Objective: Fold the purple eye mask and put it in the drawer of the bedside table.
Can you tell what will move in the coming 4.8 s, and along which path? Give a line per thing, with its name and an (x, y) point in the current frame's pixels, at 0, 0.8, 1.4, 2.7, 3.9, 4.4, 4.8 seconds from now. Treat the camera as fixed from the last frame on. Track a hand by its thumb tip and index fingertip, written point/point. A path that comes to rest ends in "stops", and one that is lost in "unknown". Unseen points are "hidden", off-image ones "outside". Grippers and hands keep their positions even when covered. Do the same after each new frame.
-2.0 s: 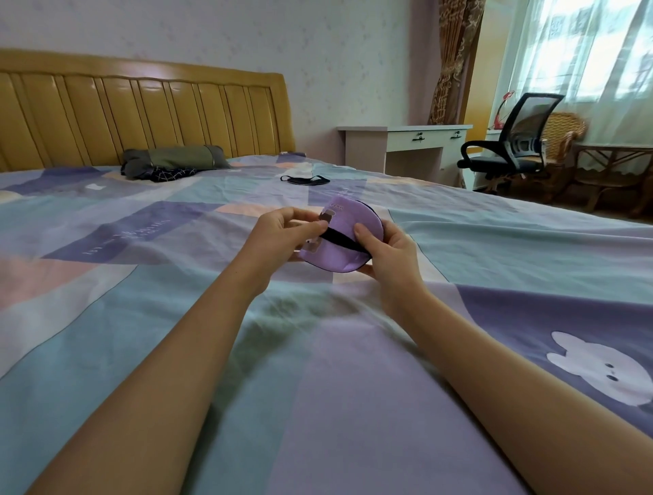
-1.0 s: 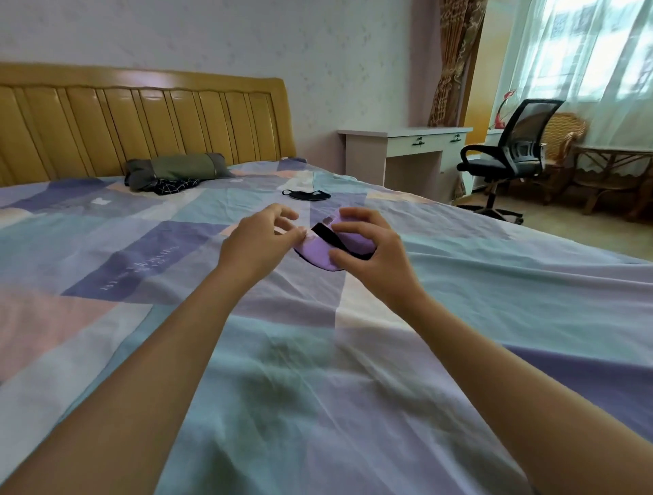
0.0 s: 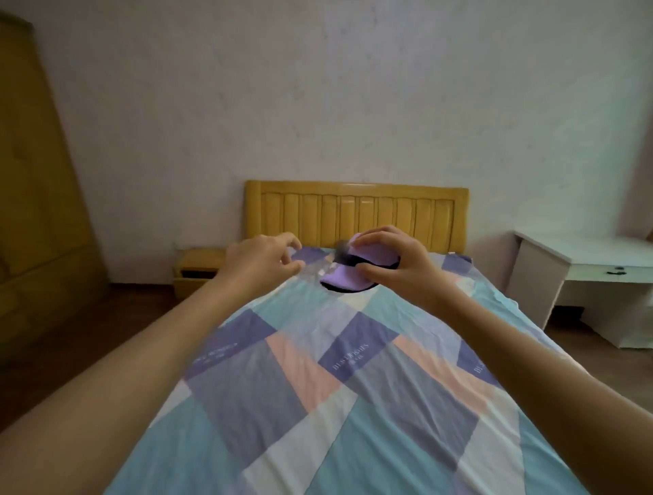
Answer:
purple eye mask: (357, 267) outside outside (74, 183) (177, 263) (184, 283) (182, 281)
left hand: (305, 259)/(300, 246) outside outside (71, 185)/(74, 186) (170, 249)/(171, 250) (176, 258)/(178, 258) (179, 259)/(180, 258)
right hand: (359, 268)/(355, 249) outside outside (85, 188)/(86, 182) (180, 265)/(182, 263) (188, 285)/(187, 282) (184, 281)/(183, 280)

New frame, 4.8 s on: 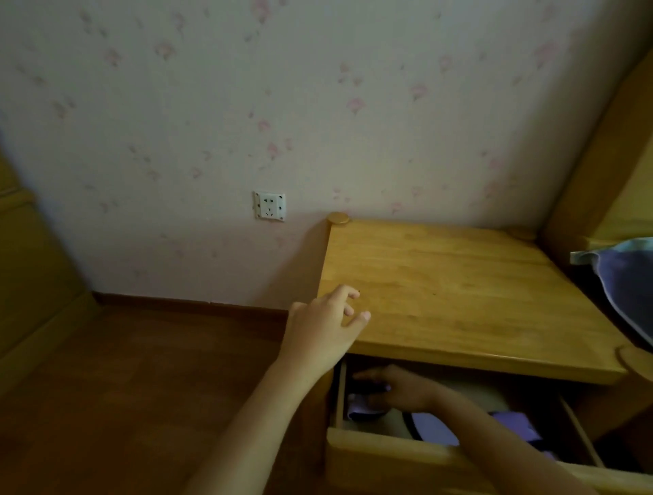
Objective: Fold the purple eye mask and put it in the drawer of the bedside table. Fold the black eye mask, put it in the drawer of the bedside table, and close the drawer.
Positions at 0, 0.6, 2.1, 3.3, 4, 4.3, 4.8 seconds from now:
purple eye mask: (367, 400) (401, 366) hidden hidden hidden hidden hidden
left hand: (369, 308)/(360, 292) (417, 234)/(400, 220) unknown
right hand: (367, 396)/(352, 372) (451, 293)/(424, 260) unknown

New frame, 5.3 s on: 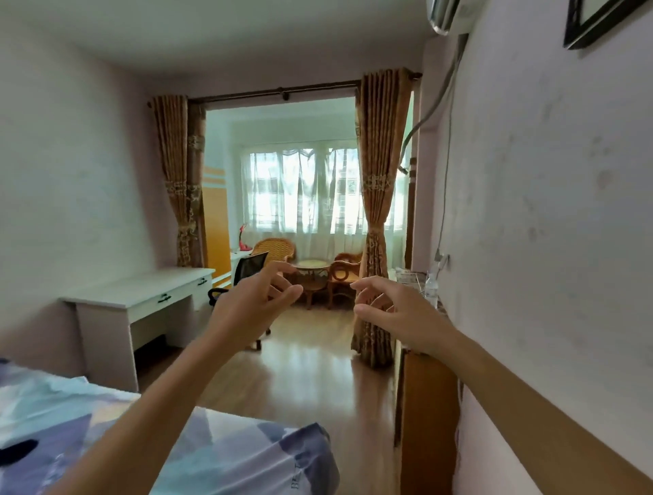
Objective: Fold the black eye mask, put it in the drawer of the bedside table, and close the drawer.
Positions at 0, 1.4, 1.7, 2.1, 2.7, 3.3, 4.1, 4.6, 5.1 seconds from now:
black eye mask with light green front: (15, 452) (15, 452) (15, 452) (15, 452) (15, 452) (15, 452) (15, 452) (2, 457) outside
left hand: (303, 286)/(298, 268) (288, 228)/(285, 226) (266, 221)/(263, 220) (222, 224)/(217, 223) (148, 246)/(144, 247) (68, 283)/(65, 286) outside outside outside
right hand: (354, 307)/(348, 288) (307, 231)/(304, 230) (279, 222)/(275, 220) (228, 224)/(224, 223) (152, 246)/(147, 247) (70, 274)/(63, 277) outside (3, 442)/outside outside

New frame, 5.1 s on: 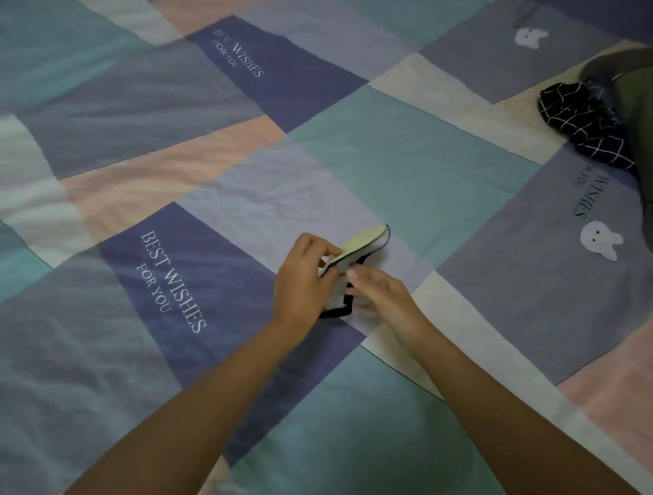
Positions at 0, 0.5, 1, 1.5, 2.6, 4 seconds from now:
black eye mask with light green front: (349, 255) (354, 276) (349, 286) (329, 245) hidden hidden
left hand: (333, 265)/(338, 256) (352, 263)/(338, 228) (351, 261)/(334, 271) (329, 250)/(326, 240) outside unknown
right hand: (349, 271)/(343, 271) (370, 261)/(396, 239) (358, 274)/(363, 273) (356, 292)/(356, 282) unknown

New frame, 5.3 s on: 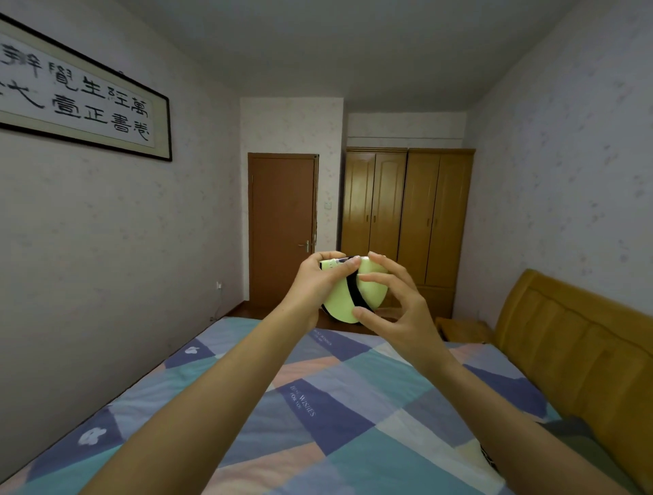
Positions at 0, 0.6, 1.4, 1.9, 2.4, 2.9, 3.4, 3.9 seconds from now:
black eye mask with light green front: (353, 289) (319, 332) hidden hidden outside outside outside (34, 222)
left hand: (358, 260)/(345, 257) (319, 314)/(299, 285) unknown
right hand: (353, 308)/(359, 273) (320, 342)/(315, 303) unknown

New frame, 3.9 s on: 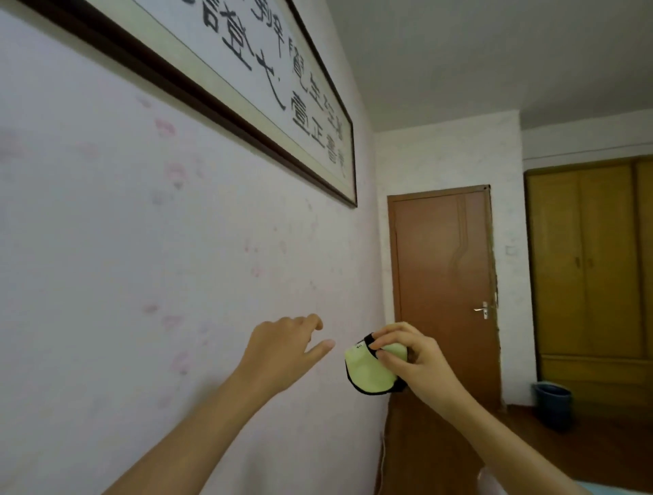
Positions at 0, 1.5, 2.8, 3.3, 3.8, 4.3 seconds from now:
black eye mask with light green front: (375, 365) (453, 268) (633, 277) outside outside outside
left hand: (337, 338)/(325, 323) (442, 265)/(439, 263) (630, 272)/(634, 270) outside outside outside
right hand: (379, 357)/(371, 354) (453, 268)/(452, 266) (635, 276)/(633, 276) outside outside outside

